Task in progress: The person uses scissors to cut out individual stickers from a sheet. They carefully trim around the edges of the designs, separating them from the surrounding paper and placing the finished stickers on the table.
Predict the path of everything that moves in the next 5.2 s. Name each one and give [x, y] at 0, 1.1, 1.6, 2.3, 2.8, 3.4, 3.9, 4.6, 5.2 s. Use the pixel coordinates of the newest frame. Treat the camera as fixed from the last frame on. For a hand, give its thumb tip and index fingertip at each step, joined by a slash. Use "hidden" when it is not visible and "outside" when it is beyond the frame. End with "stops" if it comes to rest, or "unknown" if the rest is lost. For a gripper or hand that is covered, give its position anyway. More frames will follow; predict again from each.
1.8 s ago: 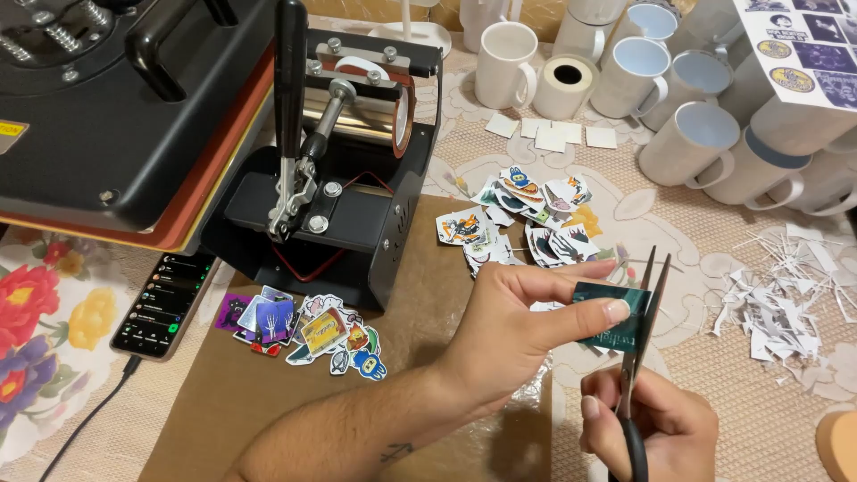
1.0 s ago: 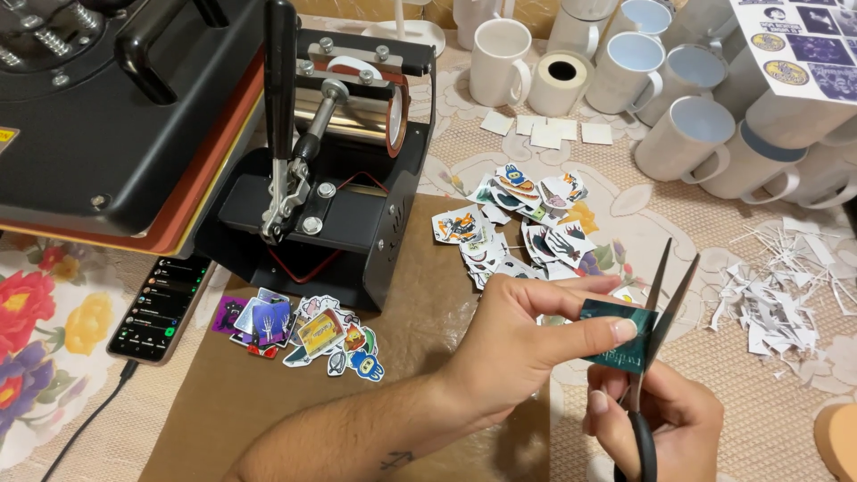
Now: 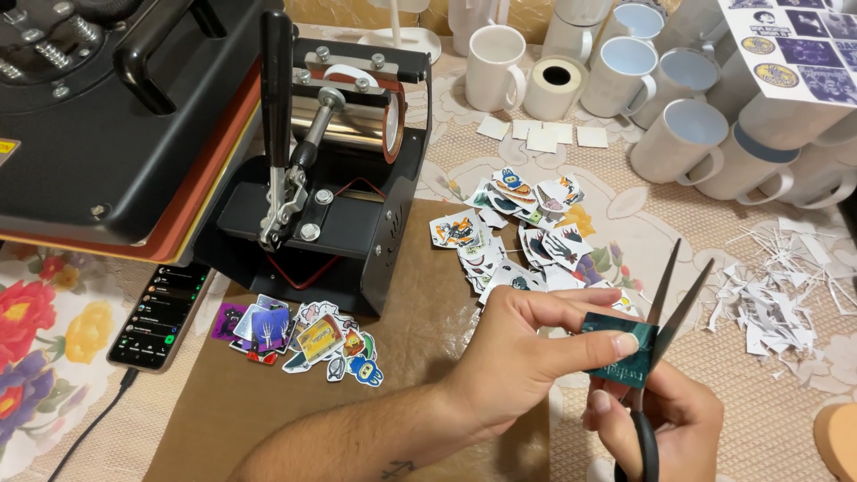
black-handled scissors: [640, 375] [642, 372] [638, 364] [625, 360] [617, 360] [615, 360] [613, 361] [609, 363] [649, 367]
dark teal Twilight sticker: [619, 348] [619, 345] [606, 328] [588, 312] [584, 307] [582, 306] [579, 305] [577, 305] [576, 298]
left hand: [630, 345]/[624, 340] [624, 338]/[620, 333] [620, 322]/[610, 350] [605, 308]/[606, 293] [603, 303]/[603, 289] [601, 302]/[600, 290] [600, 303]/[598, 286] [599, 304]/[597, 287] [597, 296]/[600, 288]
right hand: [594, 391]/[594, 395] [601, 388]/[604, 401] [591, 392]/[612, 411] [580, 399]/[603, 413] [574, 402]/[595, 416] [574, 403]/[592, 416] [571, 405]/[593, 422] [572, 406]/[585, 419] [605, 390]/[611, 391]

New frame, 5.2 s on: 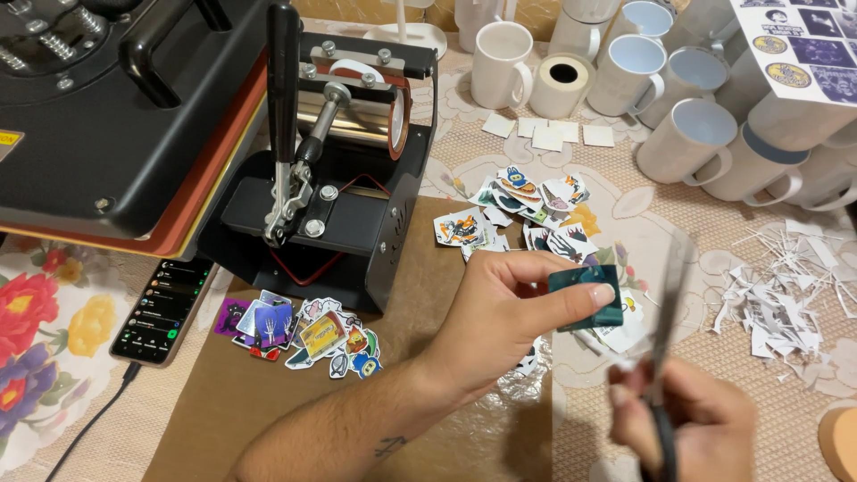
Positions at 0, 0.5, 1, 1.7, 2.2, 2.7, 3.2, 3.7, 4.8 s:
black-handled scissors: [656, 368] [837, 291] [755, 341] [636, 394] [559, 431] [728, 355] [779, 364] [761, 369] [669, 380]
dark teal Twilight sticker: [585, 297] [597, 293] [633, 326] [550, 399] [511, 433] [619, 344] [657, 341] [649, 348] [640, 355]
left hand: [607, 296]/[610, 287] [603, 295]/[597, 289] [634, 332]/[625, 323] [574, 437]/[549, 430] [502, 433]/[513, 421] [626, 358]/[628, 350] [691, 351]/[680, 374] [681, 359]/[680, 366] [673, 355]/[666, 364]
right hand: [611, 390]/[617, 391] [847, 287]/[827, 264] [665, 354]/[700, 349] [593, 434]/[599, 413] [528, 455]/[541, 438] [645, 365]/[682, 365] [679, 363]/[722, 370] [655, 365]/[700, 379] [604, 401]/[619, 417]

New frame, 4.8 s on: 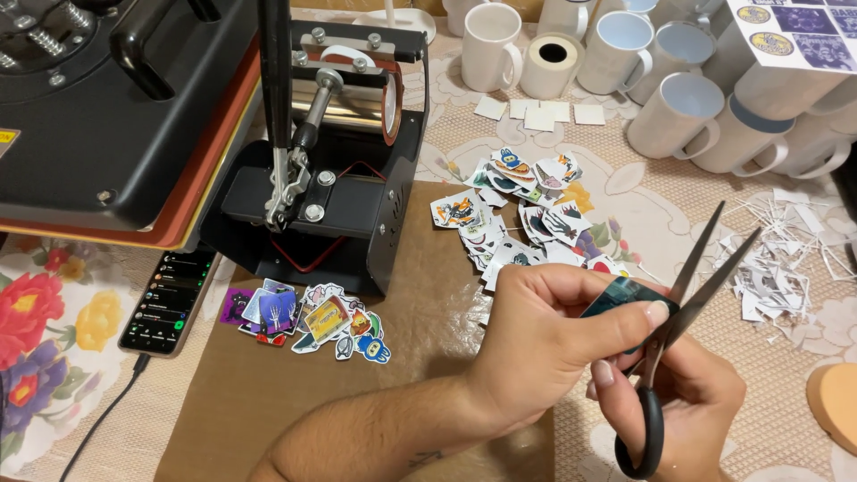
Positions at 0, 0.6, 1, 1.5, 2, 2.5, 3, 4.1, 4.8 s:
black-handled scissors: [659, 337] [658, 337] [663, 345] [697, 368] [768, 381] [761, 312] [822, 308] [652, 329] [648, 325]
dark teal Twilight sticker: [629, 311] [629, 312] [629, 315] [637, 334] [630, 307] [632, 305] [644, 286] [617, 297] [617, 307]
left hand: [660, 308]/[654, 318] [659, 313]/[640, 336] [661, 320]/[644, 343] [669, 344]/[658, 345] [655, 306]/[648, 313] [657, 304]/[655, 295] [642, 283]/[633, 275] [644, 289]/[632, 319] [641, 293]/[640, 307]
right hand: [599, 361]/[613, 375] [598, 365]/[617, 380] [605, 375]/[628, 395] [639, 407]/[659, 415] [673, 366]/[697, 358] [668, 321]/[703, 317] [728, 323]/[754, 319] [588, 353]/[608, 357] [588, 345]/[603, 321]

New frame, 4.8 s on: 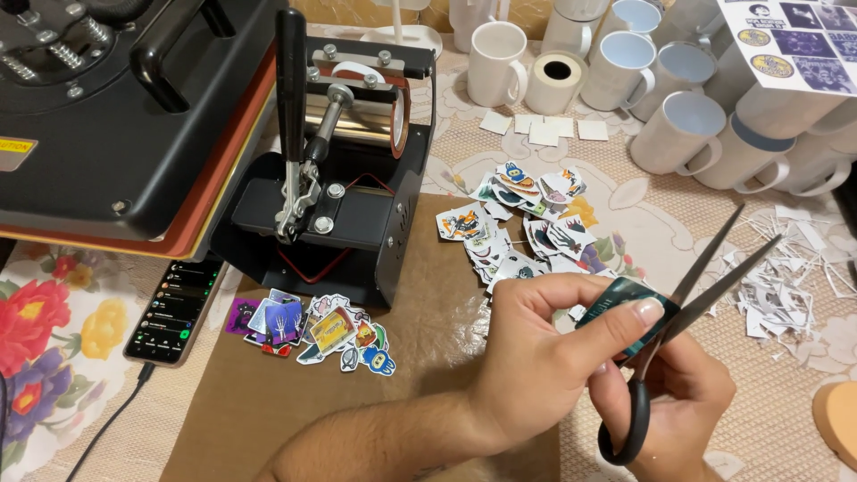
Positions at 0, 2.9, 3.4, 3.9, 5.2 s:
black-handled scissors: [656, 337] [646, 368] [634, 366] [643, 360] [647, 339]
dark teal Twilight sticker: [627, 319] [300, 332] stops
left hand: [651, 306]/[650, 319] [195, 371]/[128, 359] [197, 370]/[128, 356] [202, 363]/[116, 347] [312, 377]/[288, 357]
right hand: [596, 356]/[611, 332] [621, 376]/[622, 379] [619, 359]/[613, 383] [659, 344]/[633, 333] [599, 315]/[624, 300]

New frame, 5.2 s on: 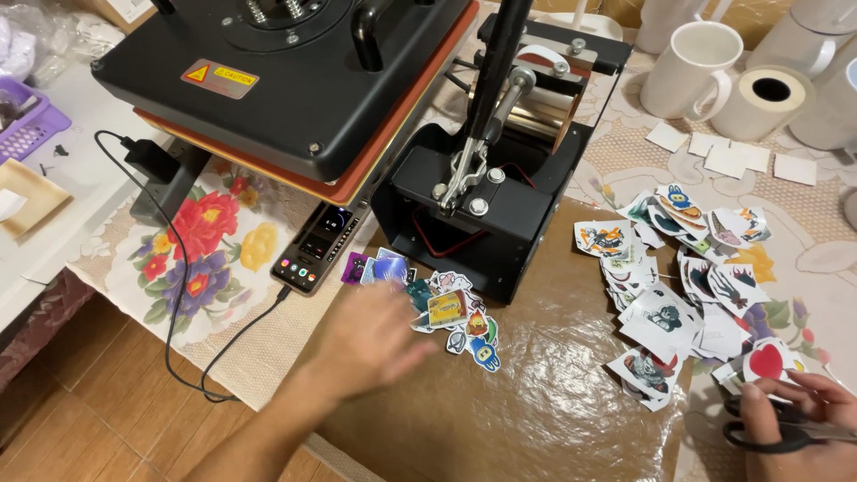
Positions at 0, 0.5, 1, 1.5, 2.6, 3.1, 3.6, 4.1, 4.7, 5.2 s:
black-handled scissors: [814, 431] [769, 450] [839, 477] outside outside outside outside outside outside outside
teal sticker with white border: hidden hidden hidden hidden [724, 224] [744, 238] [770, 257] [805, 282] [808, 424] [808, 410]
left hand: [434, 346]/[413, 320] [724, 479]/[755, 378] outside [703, 254]/[710, 215] [711, 198]/[696, 211] [652, 208]/[662, 218] [682, 227]/[679, 239] [767, 286]/[777, 277] [836, 479]/[821, 451] [843, 421]/[833, 395]
right hand: [751, 382]/[792, 375] outside/[710, 456] outside outside [846, 435]/[851, 438] [842, 433]/[845, 436] [840, 434]/[846, 437] [815, 440]/[831, 432] [787, 440]/[829, 449] [836, 429]/outside

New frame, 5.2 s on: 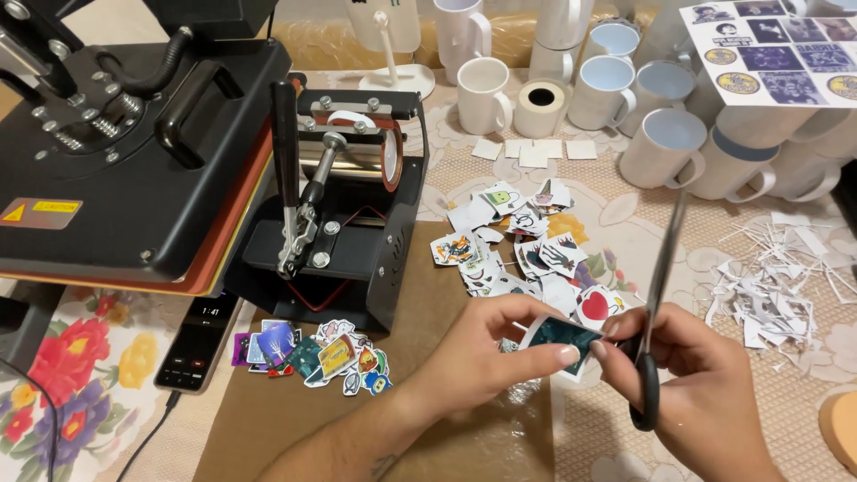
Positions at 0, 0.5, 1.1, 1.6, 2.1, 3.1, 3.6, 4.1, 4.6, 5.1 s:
black-handled scissors: [648, 328] [697, 294] [614, 352] [612, 360] [616, 352] [612, 353] stops
teal sticker with white border: [561, 345] [588, 310] [574, 292] [577, 291] [585, 296] [582, 295] [579, 291] stops
left hand: [567, 347]/[570, 328] [606, 314]/[607, 311] [596, 290]/[592, 292] [596, 287]/[595, 288] [602, 295]/[607, 282] [600, 294]/[606, 282] [596, 292]/[603, 279] stops
right hand: [598, 351]/[615, 341] [625, 322]/[652, 321] [562, 390]/[589, 392] [558, 394]/[586, 402] [562, 390]/[589, 398] [560, 385]/[585, 397] [560, 383]/[586, 399] [562, 381]/[585, 403] [562, 378]/[578, 399] [564, 376]/[576, 395]

